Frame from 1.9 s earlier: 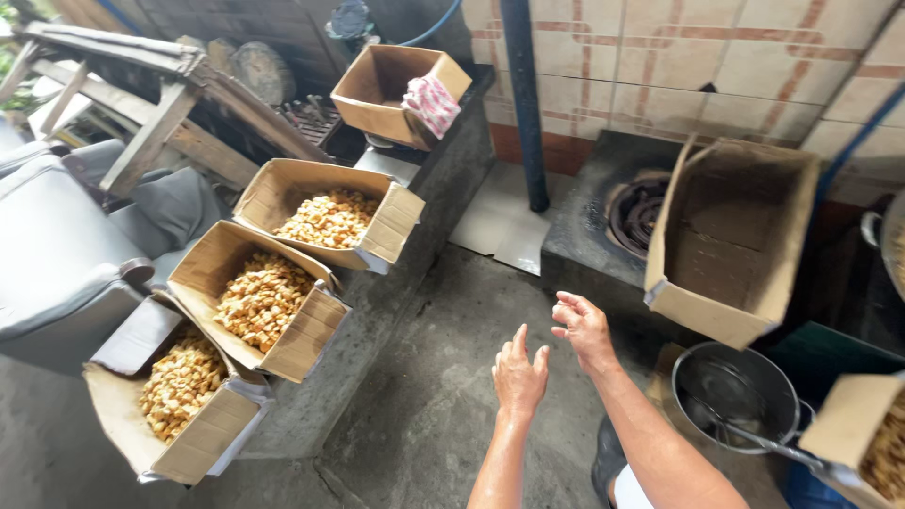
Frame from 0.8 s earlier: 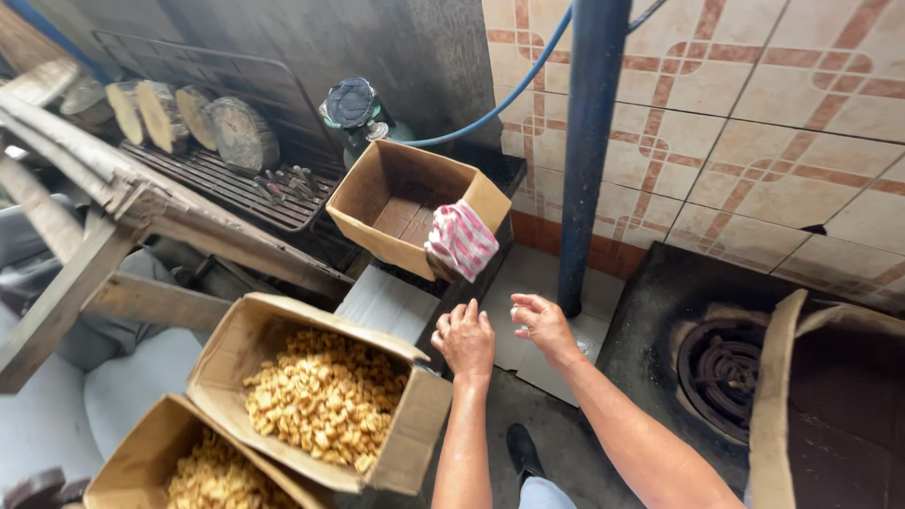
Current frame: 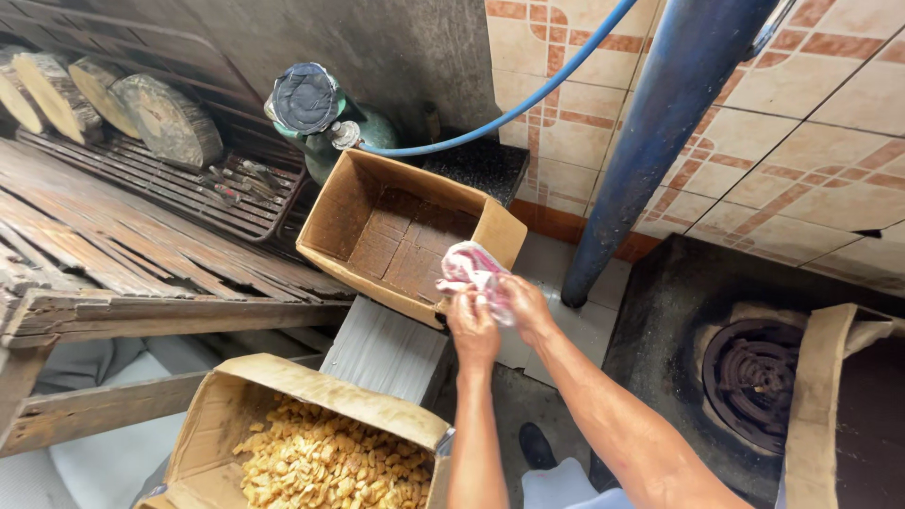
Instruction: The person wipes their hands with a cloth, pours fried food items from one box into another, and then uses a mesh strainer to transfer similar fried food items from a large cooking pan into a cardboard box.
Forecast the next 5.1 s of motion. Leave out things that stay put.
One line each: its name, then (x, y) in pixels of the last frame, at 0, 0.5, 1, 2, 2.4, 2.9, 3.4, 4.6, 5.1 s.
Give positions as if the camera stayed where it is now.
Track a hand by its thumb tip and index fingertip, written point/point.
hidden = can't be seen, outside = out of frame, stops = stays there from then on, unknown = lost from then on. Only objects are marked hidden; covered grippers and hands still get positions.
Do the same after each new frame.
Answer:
pink and white checkered cloth: (475, 274) (508, 315) (564, 329) (583, 350) (601, 336) (617, 394) (681, 374) (666, 325) (624, 315)
left hand: (480, 297)/(477, 291) (521, 297)/(508, 280) (617, 337)/(569, 306) (625, 336)/(575, 308) (590, 318)/(590, 307) (598, 308)/(586, 294) (580, 331)/(620, 310) (548, 329)/(607, 305) (523, 320)/(576, 271)
right hand: (502, 279)/(492, 276) (532, 299)/(497, 303) (586, 281)/(541, 290) (598, 299)/(555, 304) (630, 309)/(594, 310) (626, 322)/(584, 317) (684, 283)/(613, 263) (655, 278)/(629, 281) (591, 325)/(586, 305)

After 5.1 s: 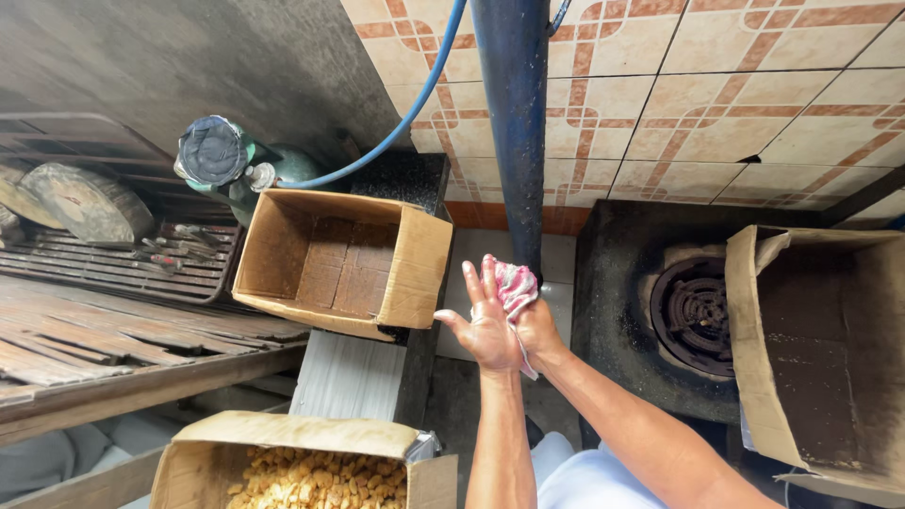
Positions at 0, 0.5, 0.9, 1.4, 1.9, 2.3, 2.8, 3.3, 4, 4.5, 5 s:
pink and white checkered cloth: (515, 290) (508, 307) (525, 269) (488, 287) (434, 270) (414, 273) (378, 157) stops
left hand: (431, 318)/(470, 261) (515, 301)/(458, 283) (544, 328)/(526, 283) (496, 308)/(489, 285) (431, 319)/(421, 311) (389, 336)/(369, 327) (331, 508)/(327, 503) outside outside outside outside
right hand: (499, 306)/(493, 289) (513, 310)/(503, 286) (529, 257)/(508, 267) (494, 298)/(491, 279) (438, 278)/(434, 256) (400, 281)/(390, 249) (339, 464)/(339, 454) outside outside outside (272, 492)/(271, 474)

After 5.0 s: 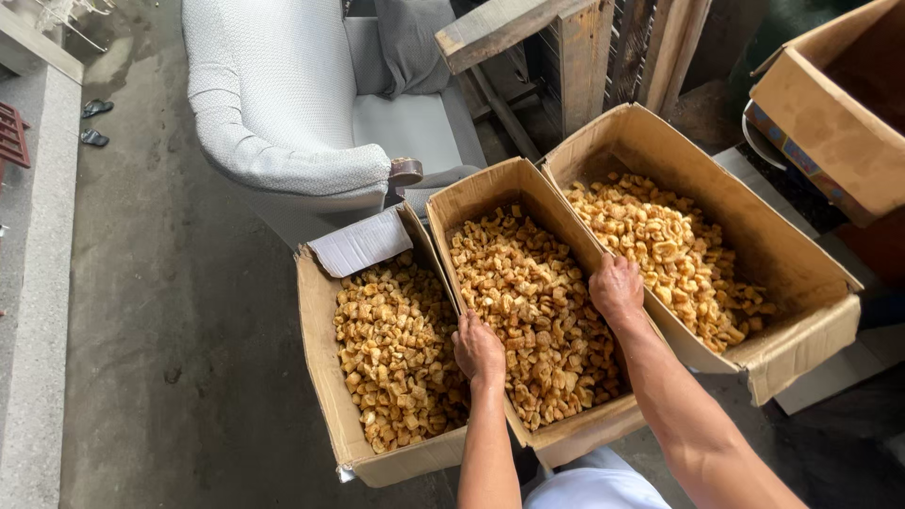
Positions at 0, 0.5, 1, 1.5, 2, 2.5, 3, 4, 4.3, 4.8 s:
long grease-stained cardboard box: (534, 311) (529, 310) (528, 320) (547, 328) (649, 365) outside outside outside outside (606, 316)
left hand: (484, 319)/(469, 307) (467, 317)/(457, 313) (465, 334)/(446, 320) (468, 340)/(456, 317) (537, 346)/(530, 314) (640, 465)/(653, 417) outside (691, 465)/(765, 442) (663, 358)/(743, 326) (508, 228)/(542, 203)
right hand: (598, 270)/(607, 259) (588, 265)/(594, 264) (568, 265)/(573, 262) (605, 270)/(599, 267) (744, 334)/(754, 316) outside outside outside outside outside

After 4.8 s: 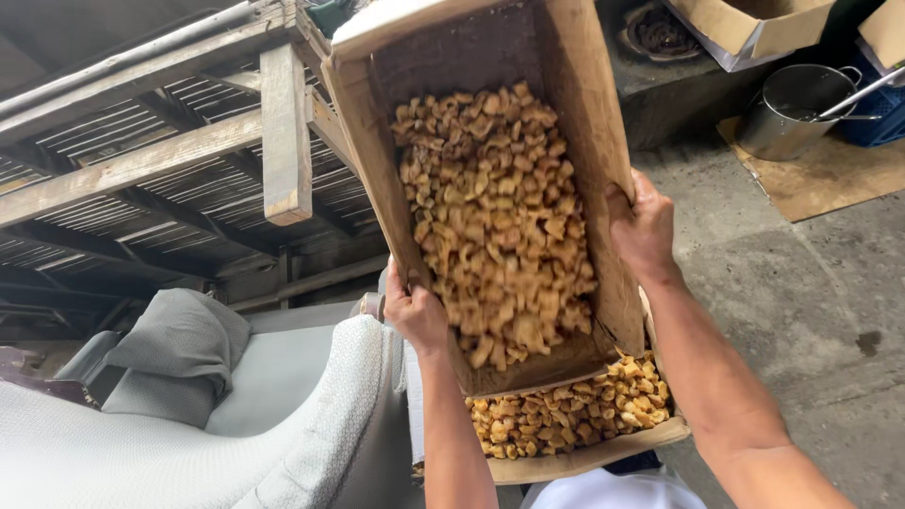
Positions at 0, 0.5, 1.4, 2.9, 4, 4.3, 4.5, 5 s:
long grease-stained cardboard box: (488, 198) (480, 214) (481, 235) (497, 211) (581, 191) (599, 171) (592, 171) (576, 193)
left hand: (411, 277)/(397, 246) (405, 314)/(389, 292) (418, 351)/(428, 351) (382, 336)/(391, 333) (431, 340)/(432, 329) (429, 328)/(433, 319) (431, 320)/(436, 312) (446, 322)/(446, 311)
right hand: (611, 182)/(611, 165) (607, 228)/(609, 217) (596, 303)/(589, 296) (597, 306)/(594, 297) (685, 277)/(679, 278) (678, 268)/(681, 260) (674, 268)/(678, 256) (663, 286)/(665, 275)

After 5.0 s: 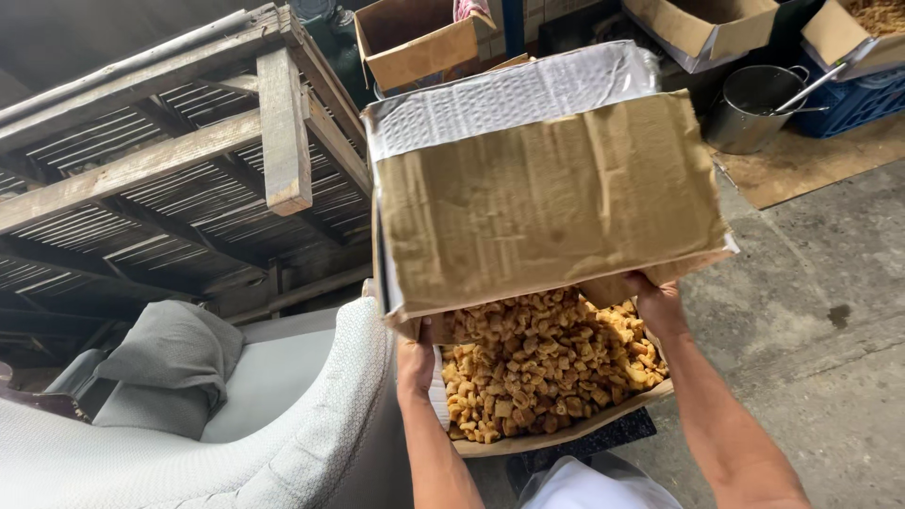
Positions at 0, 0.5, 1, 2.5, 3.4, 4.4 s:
long grease-stained cardboard box: (544, 191) (524, 163) (546, 145) (525, 161) (522, 166) (488, 169)
left hand: (430, 317)/(430, 308) (404, 306)/(403, 297) (402, 312)/(400, 302) (434, 303)/(409, 266) (428, 288)/(412, 263) (401, 280)/(394, 264)
right hand: (628, 272)/(628, 262) (624, 243)/(622, 231) (633, 211)/(636, 195) (594, 224)/(609, 208) (605, 208)/(609, 193) (589, 213)/(587, 201)

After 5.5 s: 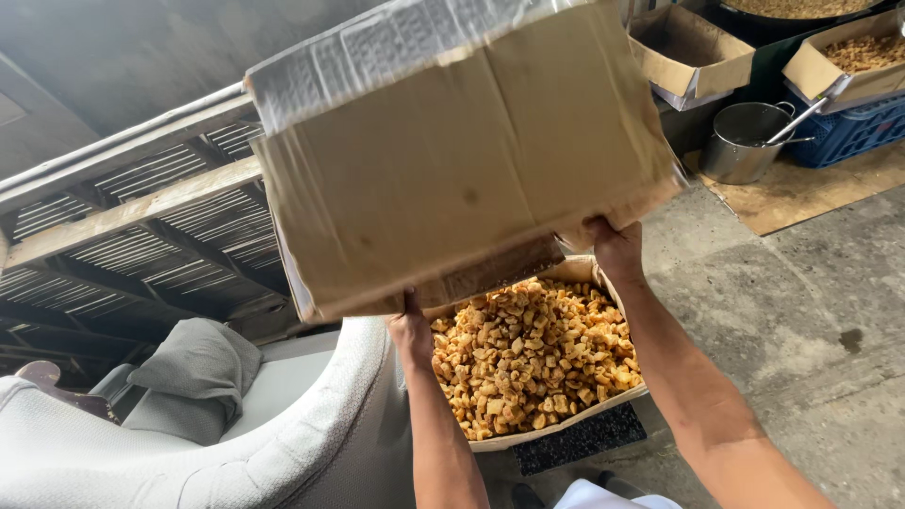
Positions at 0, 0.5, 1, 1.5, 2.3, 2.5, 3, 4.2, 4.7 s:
long grease-stained cardboard box: (467, 156) (473, 173) (651, 206) outside outside outside (761, 209) (588, 183) (526, 163)
left hand: (410, 293)/(415, 289) (415, 279)/(420, 268) (565, 266)/(558, 236) (813, 298)/(813, 274) (887, 286)/(875, 278) (853, 250)/(846, 237) (692, 217)/(679, 202) (560, 216)/(528, 225) (530, 188)/(505, 202)
right hand: (595, 225)/(590, 216) (602, 206)/(596, 190) (811, 223)/(836, 198) outside outside outside (842, 194)/(854, 181) (609, 145)/(605, 137) (525, 133)/(517, 131)

